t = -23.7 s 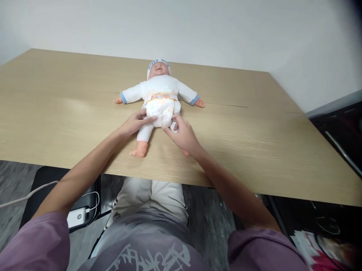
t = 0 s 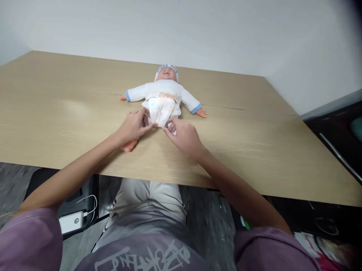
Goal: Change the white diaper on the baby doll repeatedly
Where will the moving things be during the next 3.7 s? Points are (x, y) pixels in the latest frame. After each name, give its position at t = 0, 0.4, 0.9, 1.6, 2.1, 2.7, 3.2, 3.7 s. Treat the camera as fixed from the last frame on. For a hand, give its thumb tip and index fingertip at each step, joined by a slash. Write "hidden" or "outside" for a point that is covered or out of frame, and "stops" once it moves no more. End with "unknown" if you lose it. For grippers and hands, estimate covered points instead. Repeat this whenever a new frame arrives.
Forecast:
left hand: (156, 125)/(150, 120) (156, 121)/(152, 120) (156, 121)/(151, 121) (157, 121)/(151, 116) (155, 111)/(152, 116) (151, 112)/(145, 111) (145, 95)/(137, 88) (145, 96)/(139, 89)
right hand: (165, 129)/(166, 127) (163, 125)/(162, 123) (163, 124)/(166, 120) (165, 123)/(168, 124) (166, 117)/(171, 123) (170, 123)/(172, 121) (187, 100)/(191, 91) (183, 101)/(186, 92)

